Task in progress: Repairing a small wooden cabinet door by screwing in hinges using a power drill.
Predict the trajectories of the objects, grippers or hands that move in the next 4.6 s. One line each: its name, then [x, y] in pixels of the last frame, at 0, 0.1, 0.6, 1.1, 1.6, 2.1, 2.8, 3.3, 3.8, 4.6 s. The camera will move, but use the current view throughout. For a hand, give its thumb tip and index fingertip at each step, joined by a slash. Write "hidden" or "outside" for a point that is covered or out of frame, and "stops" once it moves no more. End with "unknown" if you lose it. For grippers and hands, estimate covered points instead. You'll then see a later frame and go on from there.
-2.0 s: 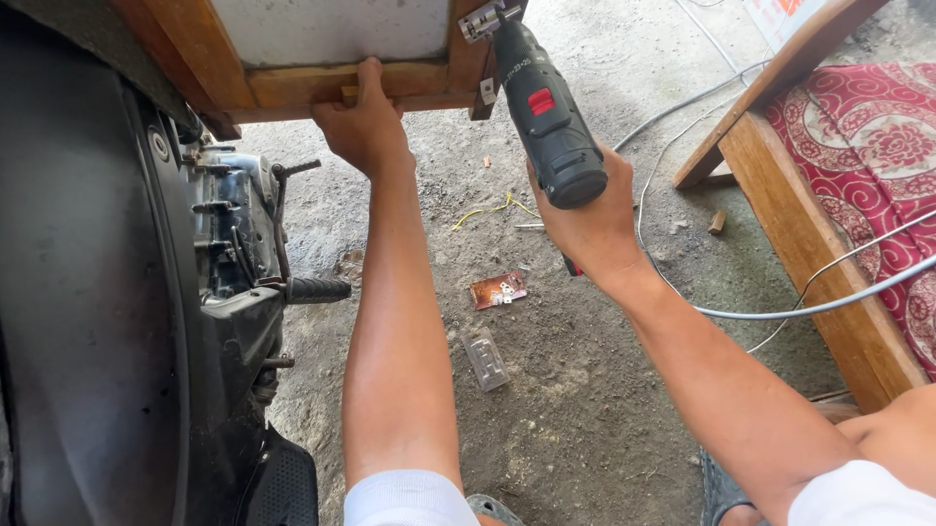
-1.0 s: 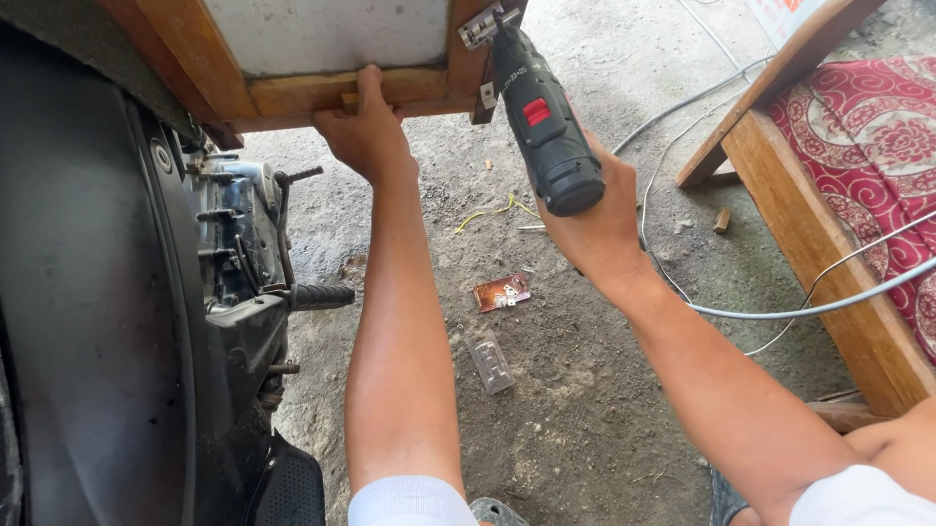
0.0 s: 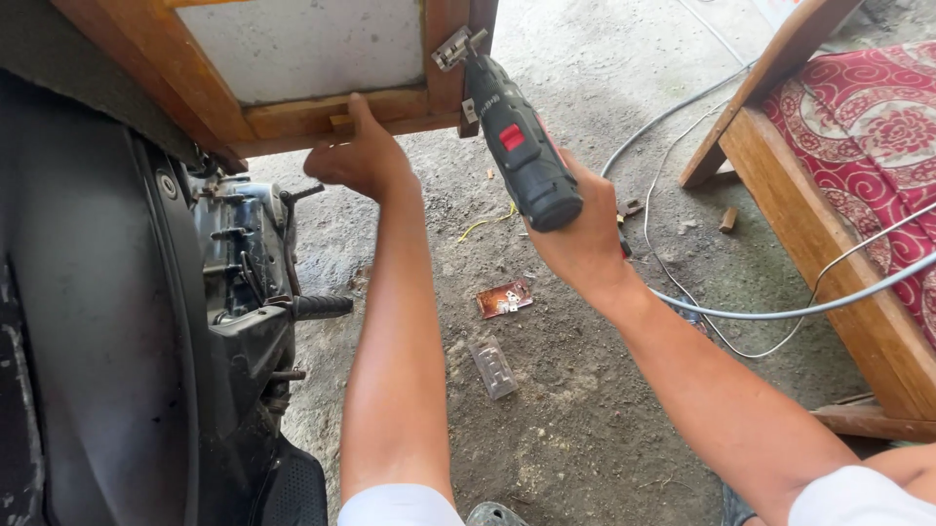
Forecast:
black and red cordless drill: [522, 150] [540, 165] [612, 149] [609, 127] [617, 120] [602, 128] [602, 132] [564, 149] [514, 163] [543, 173]
silver metal barrel bolt latch: [453, 50] [453, 50] [466, 39] [450, 55] [435, 68] [412, 82] [427, 73] [408, 72] [419, 55] [433, 55]
left hand: [356, 94]/[322, 134] [392, 78]/[341, 95] [455, 60]/[440, 31] [435, 80]/[422, 42] [420, 93]/[409, 65] [392, 102]/[378, 89] [421, 86]/[395, 80] [411, 81]/[383, 76] [423, 63]/[407, 67] [429, 62]/[414, 65]
right hand: [527, 187]/[531, 153] [528, 191]/[542, 144] [580, 178]/[587, 179] [580, 146]/[586, 144] [587, 132]/[594, 131] [576, 138]/[580, 139] [575, 146]/[580, 148] [540, 173]/[547, 160] [490, 193]/[497, 181] [507, 203]/[520, 194]

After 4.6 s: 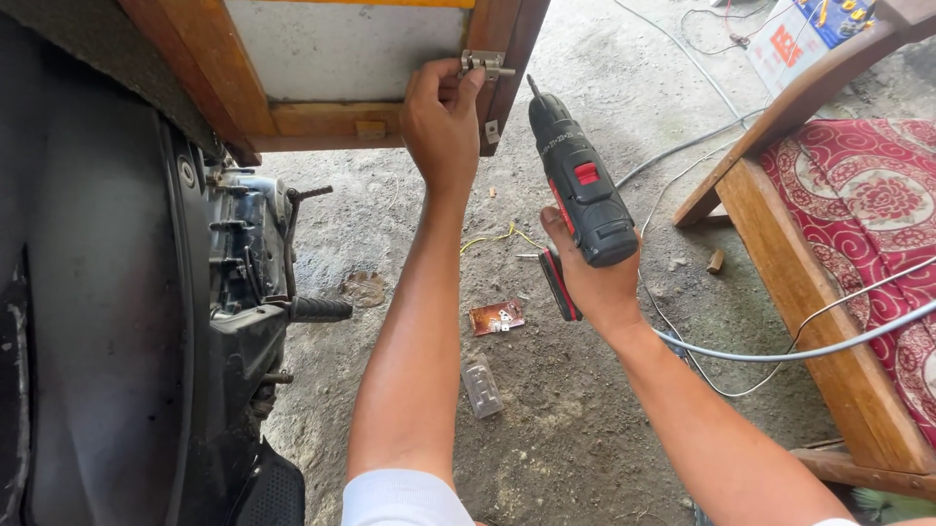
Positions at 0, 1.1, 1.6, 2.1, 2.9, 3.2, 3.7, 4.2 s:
black and red cordless drill: [584, 190] [600, 206] [603, 213] [557, 208] [556, 198] [553, 199] [560, 205] [577, 189]
silver metal barrel bolt latch: [484, 64] [502, 93] stops
left hand: [481, 70]/[465, 71] [368, 104]/[384, 148] [372, 96]/[393, 130] [367, 98]/[387, 131] [367, 96]/[387, 129] [383, 92]/[400, 135] [411, 94]/[429, 133] [413, 115]/[415, 113]
right hand: [546, 216]/[556, 208] [559, 234]/[573, 222] [567, 240]/[577, 232] [534, 240]/[545, 239] [532, 231]/[548, 228] [530, 228]/[546, 225] [535, 235]/[550, 234] [543, 225]/[554, 218]

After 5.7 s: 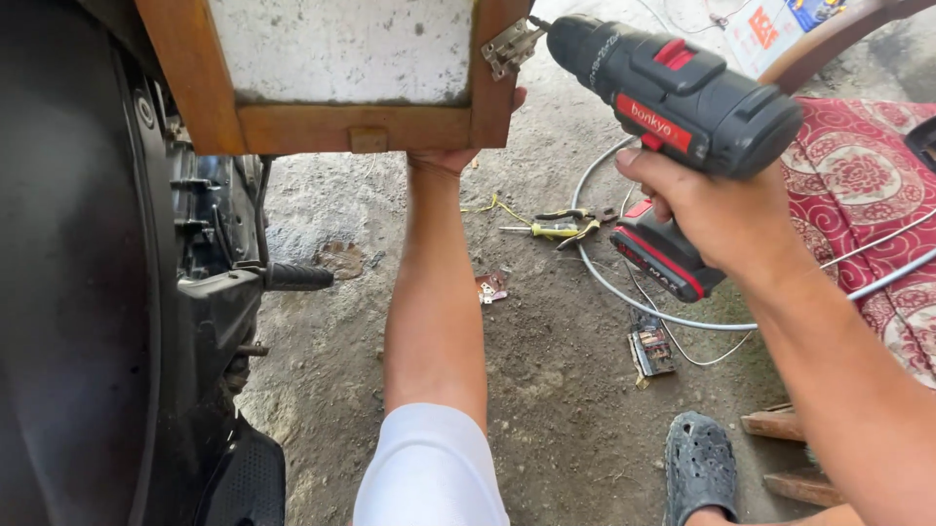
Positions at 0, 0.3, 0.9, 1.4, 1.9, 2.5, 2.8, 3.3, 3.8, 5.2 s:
black and red cordless drill: [676, 110] [664, 108] [680, 75] [735, 192] [744, 192] [748, 191] [767, 184] [799, 170] [783, 165] [792, 146]
wood-framed cabinet door with white panel: [345, 47] [342, 52] [343, 66] [349, 83] stops
left hand: [390, 71]/[462, 35] [397, 60]/[472, 26] [396, 61]/[481, 30] stops
right hand: [621, 163]/[633, 134] [616, 161]/[629, 126] [625, 122]/[648, 118] [619, 107]/[672, 138] [621, 98]/[650, 112] [618, 98]/[647, 109] [627, 93]/[656, 105] [649, 77]/[679, 87] [637, 89]/[689, 111] [652, 92]/[676, 66]

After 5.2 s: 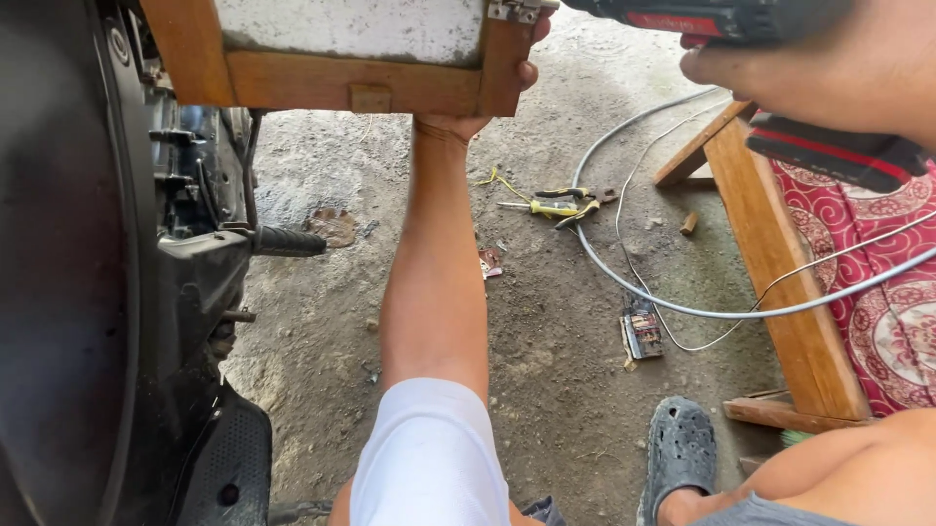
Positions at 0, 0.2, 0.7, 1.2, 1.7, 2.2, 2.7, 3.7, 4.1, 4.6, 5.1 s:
black and red cordless drill: [826, 139] [821, 147] [842, 135] [848, 140] [853, 117] [856, 114] [859, 110] [726, 67] [755, 187] [757, 197] [698, 97]
wood-framed cabinet door with white panel: [351, 28] [348, 34] [346, 40] [346, 45] [348, 50] [343, 50] [358, 49] [329, 14] [337, 27] [341, 27] [325, 6]
left hand: [400, 18]/outside [400, 16]/outside [402, 26]/outside [404, 24]/[486, 1] [402, 27]/outside [400, 19]/[468, 1] [407, 23]/outside [397, 6]/outside [406, 8]/outside [401, 12]/outside [384, 27]/outside
right hand: [684, 68]/[711, 42] [684, 65]/[713, 59] [714, 67]/[717, 51] [694, 73]/[720, 61] [716, 61]/[706, 44] unknown

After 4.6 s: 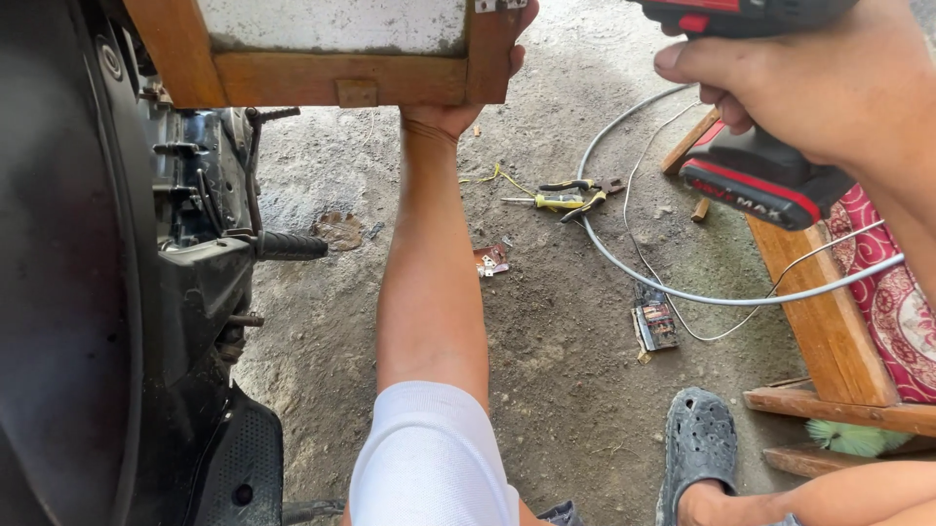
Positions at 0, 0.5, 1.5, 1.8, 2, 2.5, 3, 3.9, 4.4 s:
black and red cordless drill: [760, 165] [696, 67] [658, 85] [658, 93] [659, 91] [664, 93] [658, 93] [660, 61] [643, 53]
wood-framed cabinet door with white panel: [335, 26] [319, 7] outside outside outside outside outside outside [297, 32]
silver metal barrel bolt latch: [499, 4] [499, 4] outside outside outside outside outside outside [448, 6]
left hand: [396, 7]/outside [380, 24]/outside outside outside outside outside outside outside/[414, 36] [468, 17]/[386, 75]
right hand: [668, 61]/[698, 64] [640, 101]/[645, 91] [613, 114]/[613, 107] [614, 122]/[613, 115] [613, 121]/[613, 112] [618, 123]/[618, 108] [615, 120]/[617, 107] [601, 98]/[608, 88] [584, 90]/[593, 81]

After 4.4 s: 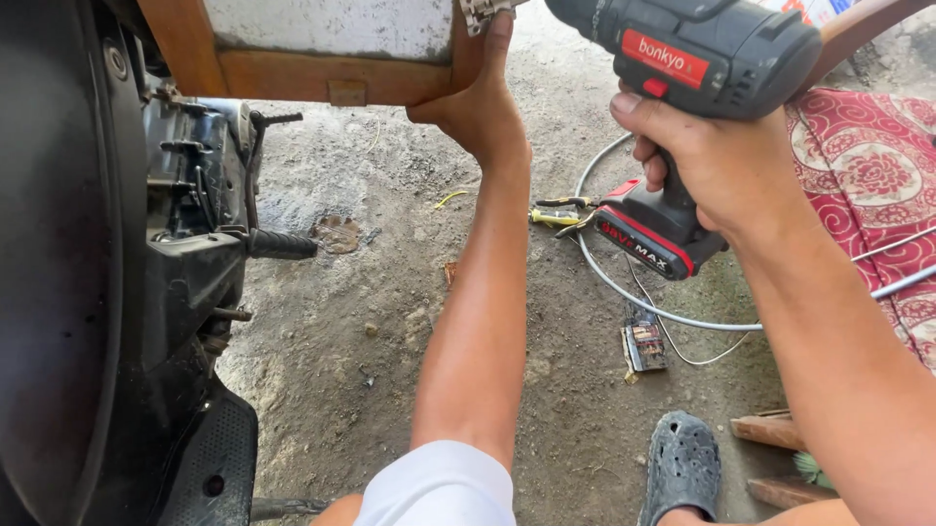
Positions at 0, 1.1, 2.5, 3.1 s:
black and red cordless drill: [684, 70] [683, 59] [667, 58] [658, 56]
wood-framed cabinet door with white panel: [331, 26] [333, 39] outside outside
silver metal barrel bolt latch: [486, 10] [484, 19] [524, 9] [528, 21]
left hand: [502, 25]/[413, 79] [496, 30]/[424, 79] [525, 23]/[444, 75] [526, 35]/[445, 84]
right hand: [619, 105]/[630, 96] [617, 99]/[644, 97] [638, 117]/[671, 104] [653, 117]/[694, 103]

